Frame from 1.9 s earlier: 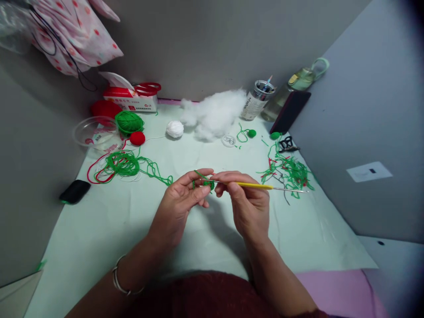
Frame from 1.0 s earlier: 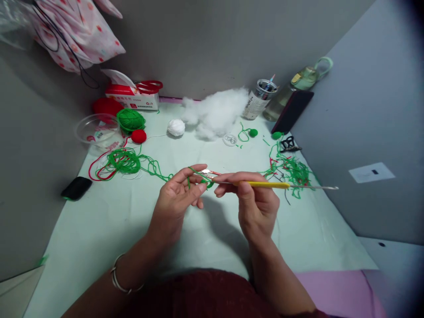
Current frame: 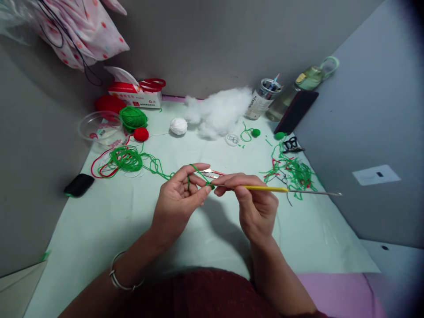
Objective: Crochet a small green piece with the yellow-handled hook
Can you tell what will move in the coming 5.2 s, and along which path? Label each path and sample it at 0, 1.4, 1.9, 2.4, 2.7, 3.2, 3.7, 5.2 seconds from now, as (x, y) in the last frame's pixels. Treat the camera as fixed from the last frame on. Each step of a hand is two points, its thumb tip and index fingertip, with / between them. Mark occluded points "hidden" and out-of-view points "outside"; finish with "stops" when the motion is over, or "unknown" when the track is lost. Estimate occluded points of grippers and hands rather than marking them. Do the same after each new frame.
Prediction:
yellow-handled crochet hook: (266, 188) (256, 201) (267, 193) (261, 188) (261, 181) (257, 186) (237, 216) (260, 178)
left hand: (214, 185)/(209, 167) (214, 185)/(205, 161) (212, 180)/(211, 163) (217, 185)/(216, 167) (216, 188)/(219, 166) (219, 188)/(220, 171) (218, 182)/(217, 168) (213, 182)/(215, 169)
right hand: (237, 186)/(225, 185) (225, 188)/(214, 186) (235, 186)/(227, 181) (232, 184)/(223, 182) (238, 179)/(228, 179) (231, 181)/(222, 180) (220, 188)/(213, 182) (241, 173)/(230, 176)

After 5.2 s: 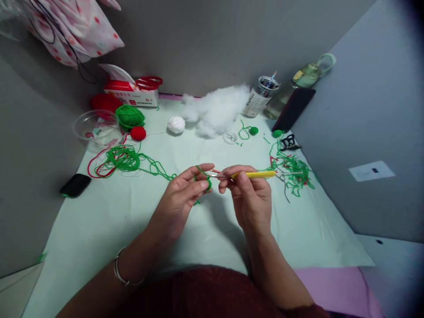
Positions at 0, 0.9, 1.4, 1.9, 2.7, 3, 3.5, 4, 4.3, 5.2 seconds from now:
yellow-handled crochet hook: (257, 175) (258, 178) (246, 211) (258, 192) (257, 190) (254, 182) (262, 191) (262, 186) (262, 185) (247, 209)
left hand: (211, 180)/(213, 167) (215, 184)/(214, 166) (213, 179)/(206, 157) (211, 178)/(210, 160) (215, 181)/(210, 161) (214, 180)/(205, 155) (210, 179)/(208, 166) (208, 179)/(208, 174) (208, 180)/(208, 176) (214, 184)/(213, 163)
right hand: (238, 171)/(227, 173) (233, 176)/(223, 177) (219, 187)/(210, 180) (227, 183)/(222, 180) (226, 180)/(221, 177) (229, 178)/(222, 178) (234, 176)/(227, 174) (234, 180)/(226, 178) (234, 179)/(225, 179) (221, 187)/(212, 181)

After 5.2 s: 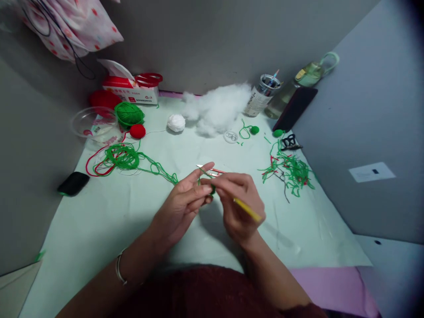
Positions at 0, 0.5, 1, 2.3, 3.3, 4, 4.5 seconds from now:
yellow-handled crochet hook: (248, 210) (259, 177) (269, 184) (254, 220) (238, 219) (264, 184) (262, 190)
small green crochet piece: (212, 190) (214, 184) (210, 184) (209, 183) (206, 196) (206, 192) (213, 188)
left hand: (215, 183)/(214, 163) (217, 183)/(213, 164) (212, 183)/(210, 164) (213, 181)/(210, 160) (211, 186)/(214, 171) stops
right hand: (222, 187)/(213, 181) (233, 176)/(225, 175) (240, 182)/(227, 183) (219, 194)/(210, 185) (218, 193)/(209, 190) (240, 180)/(232, 183) (230, 185)/(223, 183)

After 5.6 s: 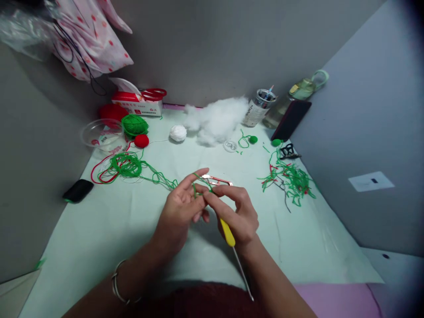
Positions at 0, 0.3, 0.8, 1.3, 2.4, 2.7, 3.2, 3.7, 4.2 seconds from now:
yellow-handled crochet hook: (228, 234) (258, 189) (263, 186) (250, 188) (250, 186) (254, 200) (250, 180) (258, 178) (266, 184)
small green crochet piece: (207, 193) (212, 191) (205, 184) (213, 191) (213, 192) (214, 193) (210, 193) (211, 194) (207, 192)
left hand: (215, 191)/(209, 172) (215, 189)/(213, 174) (212, 185)/(213, 175) (216, 190)/(216, 175) (217, 189)/(214, 175) (220, 193)/(219, 177) (215, 191)/(215, 177) (215, 193)/(216, 180) (213, 190)/(210, 187)
right hand: (214, 200)/(207, 196) (234, 185)/(224, 187) (233, 184)/(224, 183) (226, 186)/(219, 185) (227, 185)/(220, 185) (226, 188)/(220, 188) (232, 178)/(224, 181) (240, 177)/(232, 181) (243, 182)/(234, 184)

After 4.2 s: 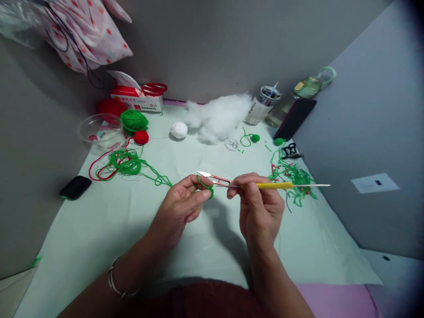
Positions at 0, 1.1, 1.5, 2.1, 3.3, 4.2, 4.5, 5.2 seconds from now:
yellow-handled crochet hook: (273, 185) (271, 194) (265, 198) (258, 191) (240, 237) (256, 193) (259, 187) (272, 208)
left hand: (216, 190)/(212, 186) (216, 190)/(213, 190) (218, 192)/(220, 182) (219, 192)/(213, 169) (218, 193)/(216, 174) (218, 191)/(218, 177) (215, 191)/(217, 178) (212, 191)/(209, 171)
right hand: (248, 182)/(238, 185) (240, 188)/(230, 188) (234, 189)/(226, 188) (230, 188)/(226, 185) (223, 200)/(213, 195) (232, 187)/(222, 185) (234, 184)/(224, 185) (237, 199)/(225, 194)

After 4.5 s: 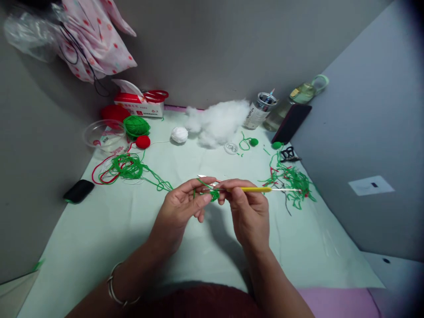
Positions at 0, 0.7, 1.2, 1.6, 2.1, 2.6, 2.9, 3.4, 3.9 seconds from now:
yellow-handled crochet hook: (256, 189) (268, 208) (228, 241) (255, 200) (252, 196) (252, 181) (261, 190) (267, 194) (261, 203)
left hand: (214, 193)/(216, 181) (212, 193)/(209, 174) (215, 193)/(212, 174) (217, 195)/(213, 176) (218, 194)/(217, 179) (212, 193)/(215, 179) (211, 194)/(213, 180) (214, 191)/(214, 176) (214, 188)/(216, 177)
right hand: (233, 187)/(223, 187) (236, 201)/(223, 196) (215, 205)/(207, 198) (224, 194)/(216, 191) (229, 190)/(221, 189) (239, 181)/(228, 185) (239, 190)/(227, 189) (237, 191)/(227, 189) (227, 193)/(221, 187)

